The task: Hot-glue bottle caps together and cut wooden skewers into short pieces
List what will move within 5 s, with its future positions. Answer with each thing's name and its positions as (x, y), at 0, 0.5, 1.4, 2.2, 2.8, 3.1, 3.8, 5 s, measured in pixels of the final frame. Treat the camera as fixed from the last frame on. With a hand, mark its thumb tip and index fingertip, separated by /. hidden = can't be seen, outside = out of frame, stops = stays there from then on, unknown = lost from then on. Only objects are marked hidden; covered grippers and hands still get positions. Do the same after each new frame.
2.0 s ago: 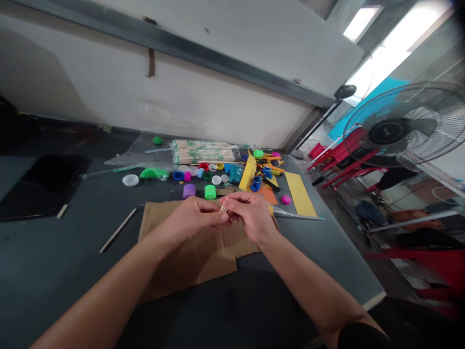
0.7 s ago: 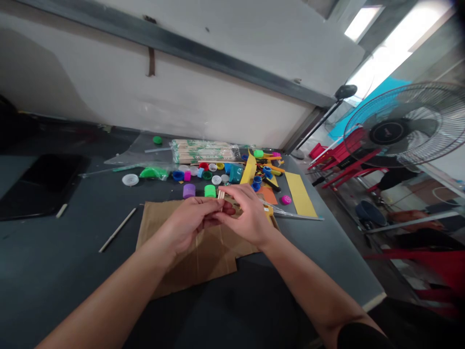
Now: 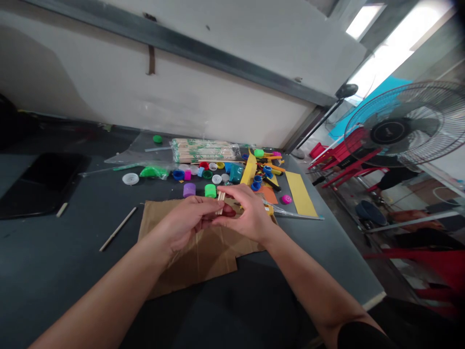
bundle of short wooden skewer pieces: (221, 201) (218, 208) (216, 210) (217, 202) (223, 207) (222, 203) (213, 227) (209, 231)
left hand: (227, 202)/(231, 208) (225, 200)/(229, 206) (227, 203)/(225, 206) (226, 209)/(226, 211) (228, 212)/(232, 216) (215, 212)/(221, 216) (210, 230)/(209, 246) (208, 231)/(209, 239)
right hand: (214, 218)/(216, 190) (213, 218)/(212, 197) (212, 220)/(211, 196) (216, 219)/(215, 188) (225, 201)/(224, 204) (225, 201)/(224, 204) (215, 223)/(213, 224) (209, 232)/(207, 226)

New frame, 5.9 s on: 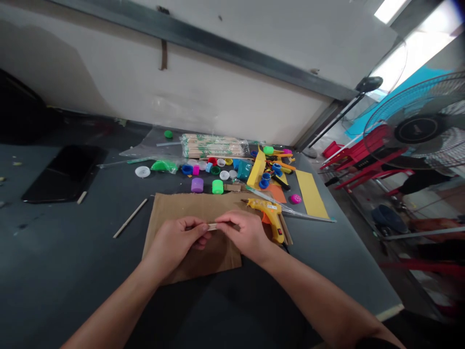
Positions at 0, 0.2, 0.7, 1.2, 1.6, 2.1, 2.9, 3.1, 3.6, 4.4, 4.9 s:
bundle of short wooden skewer pieces: (213, 227) (214, 226) (202, 197) (205, 184) (208, 185) (208, 185) (197, 176) (204, 179) (212, 186) (227, 200) (222, 199)
left hand: (211, 225)/(212, 231) (211, 224)/(214, 231) (199, 198)/(200, 199) (198, 191)/(201, 176) (194, 190)/(196, 180) (199, 188)/(201, 175) (194, 177)/(193, 183) (200, 180)/(194, 185) unknown
right hand: (216, 226)/(214, 225) (218, 224)/(216, 224) (205, 194)/(208, 196) (213, 182)/(213, 186) (215, 183)/(213, 186) (215, 181)/(212, 184) (218, 180)/(219, 170) (215, 191)/(217, 173) (222, 188)/(221, 178) (245, 165)/(240, 154) (220, 156)/(221, 157)

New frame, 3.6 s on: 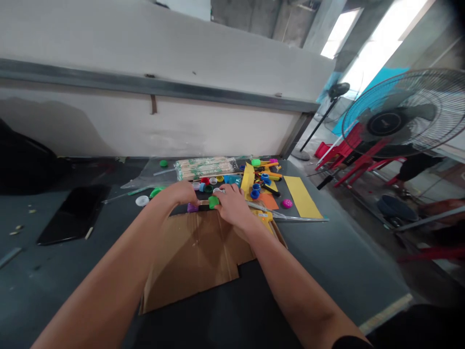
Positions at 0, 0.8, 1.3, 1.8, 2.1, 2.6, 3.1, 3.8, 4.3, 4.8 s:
bundle of short wooden skewer pieces: (206, 205) (220, 215) (216, 215) (214, 206) (219, 209) (224, 217) (227, 223) (227, 229) (226, 226) (225, 225)
long wooden skewer: hidden hidden hidden (231, 186) (231, 202) (242, 202) (245, 201) (244, 207) (242, 205) (242, 203)
right hand: (216, 205)/(214, 195) (232, 181)/(227, 172) (212, 176)/(213, 177) (235, 187)/(227, 187) (235, 216)/(227, 214) (236, 212)/(236, 214) (234, 214)/(236, 213) (227, 221)/(228, 225) (225, 224)/(226, 229) (225, 225)/(225, 226)

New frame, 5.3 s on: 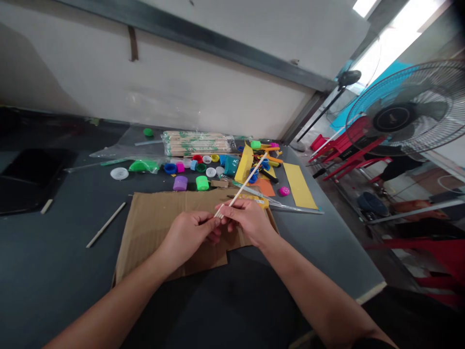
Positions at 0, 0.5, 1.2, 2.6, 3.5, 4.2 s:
bundle of short wooden skewer pieces: (219, 212) (219, 220) (219, 213) (206, 208) stops
long wooden skewer: (243, 185) (239, 192) (242, 184) (226, 175) stops
yellow hot glue gun: (262, 203) (262, 203) (262, 203) (262, 203) (287, 192) (305, 196)
left hand: (221, 220)/(224, 228) (220, 212)/(225, 230) (225, 222)/(223, 233) (214, 211)/(212, 224) stops
right hand: (219, 209)/(216, 209) (220, 207)/(220, 210) (220, 210)/(217, 208) (283, 178)/(279, 178) (285, 207)/(291, 217) (302, 204)/(310, 208)

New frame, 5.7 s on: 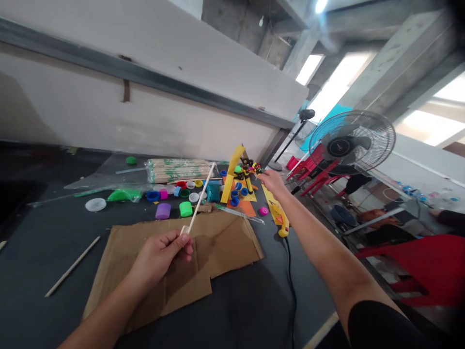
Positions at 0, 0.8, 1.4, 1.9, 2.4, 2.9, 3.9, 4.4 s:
bundle of short wooden skewer pieces: (185, 231) (182, 231) (179, 221) (173, 224) (174, 226) (173, 226) (174, 224) (174, 222)
long wooden skewer: (201, 198) (196, 198) (202, 187) (199, 196) (201, 205) stops
yellow and black cutting snips: (251, 168) (237, 199) (228, 242) (221, 252) (221, 253) (220, 254) (217, 255) (216, 254)
left hand: (193, 234)/(192, 247) (191, 234)/(191, 245) (189, 226)/(184, 240) (179, 229)/(170, 246) (178, 235)/(170, 250) (176, 235)/(169, 248) unknown
right hand: (258, 176)/(259, 181) (251, 217)/(240, 219) (225, 272)/(215, 242) (216, 274)/(212, 258) (216, 274)/(213, 260) (216, 274)/(211, 262) (214, 273)/(207, 264) (213, 273)/(207, 265)

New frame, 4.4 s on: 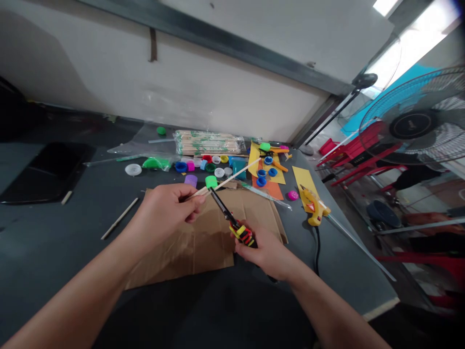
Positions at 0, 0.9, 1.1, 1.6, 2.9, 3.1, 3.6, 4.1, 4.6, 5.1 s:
bundle of short wooden skewer pieces: (201, 192) (200, 192) (200, 192) (200, 193) (208, 214) stops
left hand: (205, 198)/(196, 213) (209, 196)/(201, 208) (209, 196)/(200, 209) (207, 196)/(197, 209) (205, 200)/(201, 213) (207, 199)/(207, 211) (210, 197)/(207, 212) (209, 198)/(208, 211) (208, 199)/(202, 215) (213, 191)/(211, 203)

